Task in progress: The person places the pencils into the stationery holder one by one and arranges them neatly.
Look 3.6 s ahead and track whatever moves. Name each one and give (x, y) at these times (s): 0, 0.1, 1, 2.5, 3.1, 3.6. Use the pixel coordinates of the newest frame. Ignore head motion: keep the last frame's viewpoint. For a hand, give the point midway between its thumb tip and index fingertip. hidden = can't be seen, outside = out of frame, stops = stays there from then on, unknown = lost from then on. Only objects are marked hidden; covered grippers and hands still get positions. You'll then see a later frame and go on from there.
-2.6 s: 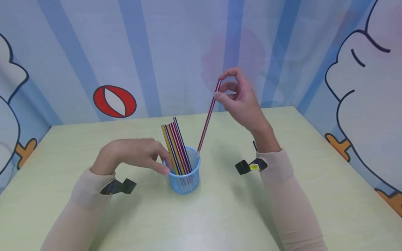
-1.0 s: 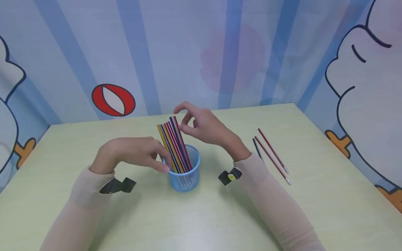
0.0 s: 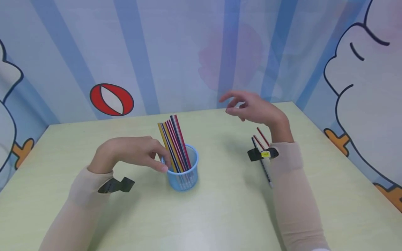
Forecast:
dark blue pencil: (262, 163) (262, 163) (262, 163) (228, 150) (212, 123) (193, 130)
right hand: (221, 109) (227, 112) (245, 138) (216, 122) (217, 92) (198, 100)

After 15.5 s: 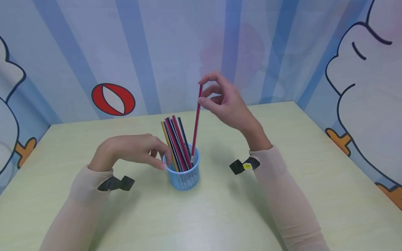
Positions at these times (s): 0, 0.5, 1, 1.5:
red pencil with white eraser: (196, 125) (190, 140) (186, 148) (186, 148)
right hand: (200, 94) (186, 114) (181, 125) (182, 126)

